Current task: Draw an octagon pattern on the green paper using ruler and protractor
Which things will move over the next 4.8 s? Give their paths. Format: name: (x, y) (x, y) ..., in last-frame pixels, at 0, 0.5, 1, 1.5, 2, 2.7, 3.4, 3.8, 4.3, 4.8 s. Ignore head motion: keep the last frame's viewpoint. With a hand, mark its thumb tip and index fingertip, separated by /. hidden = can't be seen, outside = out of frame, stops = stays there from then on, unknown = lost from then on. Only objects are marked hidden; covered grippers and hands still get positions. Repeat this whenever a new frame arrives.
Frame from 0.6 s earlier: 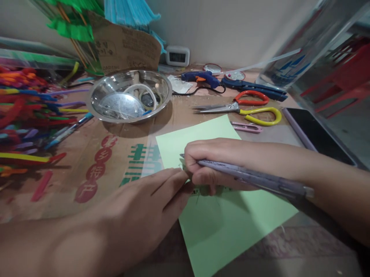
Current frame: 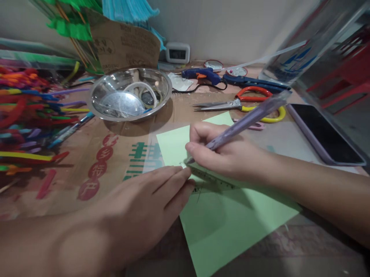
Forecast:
purple pen: (243, 125) (230, 130) (228, 137) (223, 131) (214, 140) (300, 183) (287, 161) (279, 163) (291, 172) (317, 179)
left hand: (161, 203)/(188, 183) (176, 208)/(193, 189) (173, 209)/(192, 192) (170, 206)/(193, 189) (173, 201)/(193, 186) (192, 188)/(190, 180) (176, 197)/(197, 192) (176, 195)/(196, 191) (176, 196)/(194, 193) (191, 192)/(201, 183)
right hand: (184, 151)/(203, 155) (183, 149)/(202, 155) (183, 153)/(201, 157) (188, 160)/(204, 163) (192, 169)/(209, 170) (211, 176)/(221, 174) (211, 163)/(232, 171) (206, 166)/(224, 172) (213, 166)/(231, 174) (215, 179)/(233, 185)

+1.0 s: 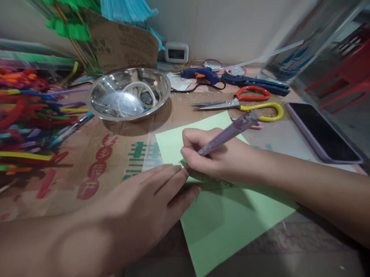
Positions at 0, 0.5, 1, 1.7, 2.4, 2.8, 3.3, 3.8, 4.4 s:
purple pen: (225, 136) (221, 130) (212, 139) (295, 180) (283, 159) (275, 161) (287, 170) (312, 176) (283, 158)
clear plastic triangle ruler: (201, 182) (200, 181) (194, 178) (195, 177) (202, 178) stops
left hand: (172, 207)/(191, 190) (168, 204)/(191, 188) (171, 200)/(192, 185) (191, 186)/(189, 179) (174, 196)/(196, 191) (174, 194)/(195, 189) (174, 194)/(193, 192) (190, 191)/(200, 182) (169, 195)/(208, 200)
right hand: (181, 152)/(199, 156) (187, 159)/(202, 161) (191, 168)/(207, 169) (209, 175)/(218, 172) (209, 161)/(230, 169) (205, 164)/(222, 170) (211, 164)/(229, 172) (213, 177)/(231, 182) (210, 162)/(226, 169)

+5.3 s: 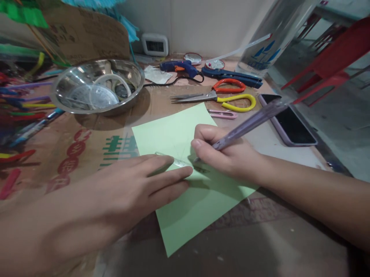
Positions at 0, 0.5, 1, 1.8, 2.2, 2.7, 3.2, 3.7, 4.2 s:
purple pen: (243, 129) (242, 139) (241, 141) (220, 126) (216, 125) (214, 125) (213, 126) (272, 133) (268, 141)
right hand: (188, 144)/(209, 155) (183, 150)/(203, 157) (185, 154)/(204, 160) (187, 154)/(207, 158) (188, 153)/(205, 157) (189, 153)/(208, 157) (189, 154)/(209, 158) (202, 153)/(217, 159) (204, 153)/(225, 161)

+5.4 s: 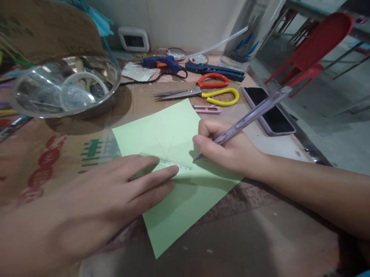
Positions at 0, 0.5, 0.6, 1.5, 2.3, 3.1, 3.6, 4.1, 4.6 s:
light green paper sheet: (172, 171) (172, 171) (172, 171) (172, 171) (172, 171) (179, 170) (203, 197) (199, 200) (199, 200)
purple pen: (244, 123) (233, 131) (231, 139) (225, 142) (226, 146) (189, 121) (229, 136) (208, 181) (202, 169)
clear plastic triangle ruler: (169, 166) (165, 168) (160, 164) hidden hidden (177, 157) (176, 167) (178, 175) (177, 168)
left hand: (139, 201)/(174, 186) (155, 181)/(159, 163) (156, 176)/(156, 159) (108, 115)/(105, 96) (77, 109)/(71, 92) (152, 170)/(161, 159) (143, 182)/(160, 169) (166, 198)/(177, 181) (163, 208)/(181, 183)
right hand: (188, 142)/(209, 148) (189, 129)/(198, 140) (191, 129)/(195, 135) (189, 133)/(190, 135) (191, 131)/(186, 128) (183, 117)/(186, 106) (217, 126)/(222, 121) (174, 188)/(188, 163) (181, 158)/(186, 157)

